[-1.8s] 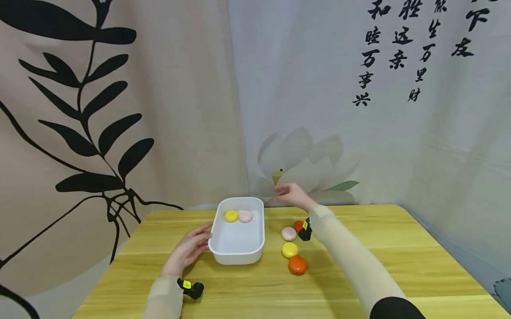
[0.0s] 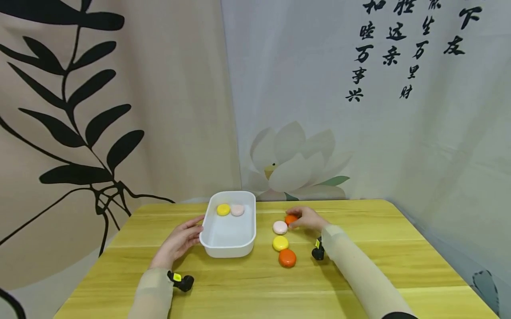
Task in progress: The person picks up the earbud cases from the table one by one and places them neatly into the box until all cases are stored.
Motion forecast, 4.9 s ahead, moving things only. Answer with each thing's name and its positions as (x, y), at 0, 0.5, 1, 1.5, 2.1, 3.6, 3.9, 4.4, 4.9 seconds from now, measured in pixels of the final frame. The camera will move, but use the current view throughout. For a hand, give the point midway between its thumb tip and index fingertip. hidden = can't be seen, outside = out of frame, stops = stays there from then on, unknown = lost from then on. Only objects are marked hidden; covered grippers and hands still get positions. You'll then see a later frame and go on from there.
orange round earbud case: (291, 220) (292, 220) (294, 217) (291, 210) (289, 205) (280, 197) (277, 196) (273, 196) (271, 198)
right hand: (283, 219) (283, 221) (287, 216) (283, 211) (281, 205) (273, 198) (270, 198) (265, 198) (263, 198)

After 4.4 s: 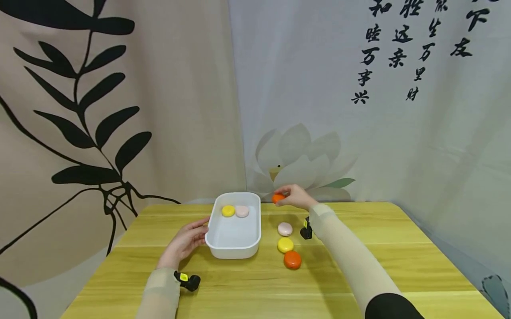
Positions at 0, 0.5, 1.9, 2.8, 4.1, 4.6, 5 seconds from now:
orange round earbud case: (278, 198) (276, 199) (263, 198) (257, 197) (250, 198) (246, 199) (244, 199)
right hand: (270, 199) (268, 200) (256, 199) (250, 198) (243, 199) (239, 200) (236, 201)

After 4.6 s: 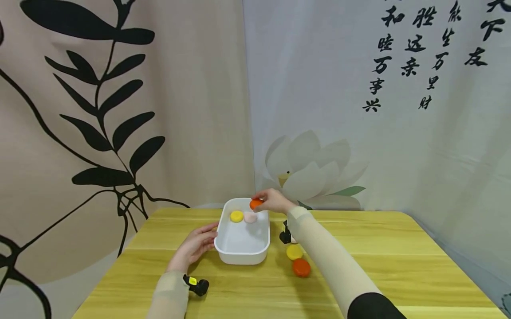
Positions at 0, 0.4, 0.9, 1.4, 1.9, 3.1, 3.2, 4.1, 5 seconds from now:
orange round earbud case: (255, 204) (253, 204) (250, 203) (247, 203) (243, 202) (237, 208) (237, 207) (234, 215) (233, 225)
right hand: (248, 205) (245, 205) (242, 204) (239, 204) (236, 203) (229, 208) (229, 208) (227, 213) (227, 208)

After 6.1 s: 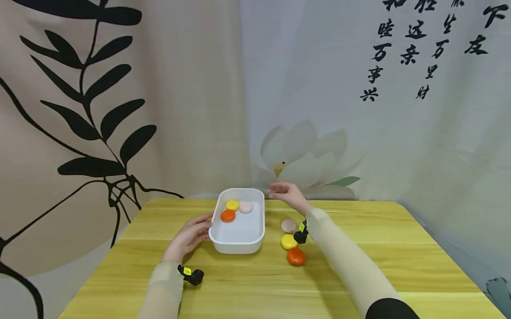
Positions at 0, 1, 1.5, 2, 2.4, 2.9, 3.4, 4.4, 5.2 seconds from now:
pale pink round earbud case: (288, 226) (289, 227) (289, 228) (290, 227) (290, 226) (289, 222) (292, 213) (297, 207) (297, 199)
right hand: (265, 191) (282, 222) (281, 224) (281, 226) (280, 225) (280, 221) (283, 211) (288, 207) (289, 199)

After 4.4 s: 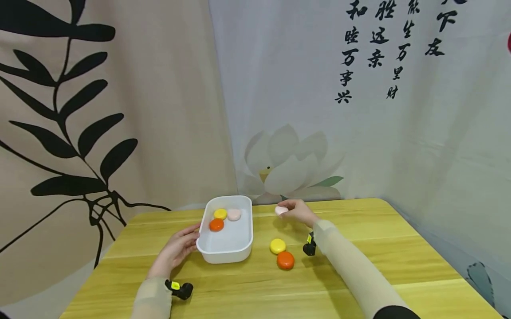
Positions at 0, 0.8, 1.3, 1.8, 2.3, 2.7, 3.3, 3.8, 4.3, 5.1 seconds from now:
pale pink round earbud case: (281, 210) (280, 202) (279, 200) (281, 197) (279, 193) (278, 189) (278, 187) (276, 188) (275, 187) (272, 187)
right hand: (274, 210) (274, 202) (272, 200) (274, 197) (272, 193) (271, 189) (271, 188) (269, 188) (267, 188) (264, 187)

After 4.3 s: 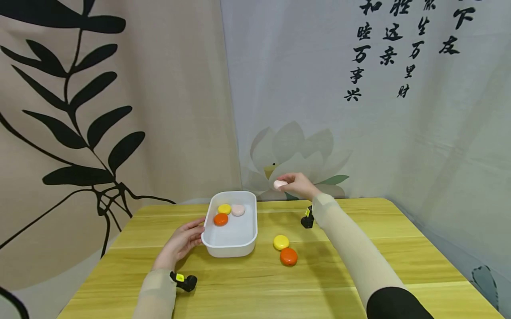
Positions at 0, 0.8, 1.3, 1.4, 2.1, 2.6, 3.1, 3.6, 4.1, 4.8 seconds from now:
pale pink round earbud case: (280, 184) (277, 184) (274, 182) (274, 181) (270, 181) (265, 183) (260, 184) (255, 185) (252, 187) (245, 187)
right hand: (273, 184) (269, 184) (267, 182) (266, 182) (262, 181) (258, 182) (253, 184) (248, 186) (244, 187) (237, 187)

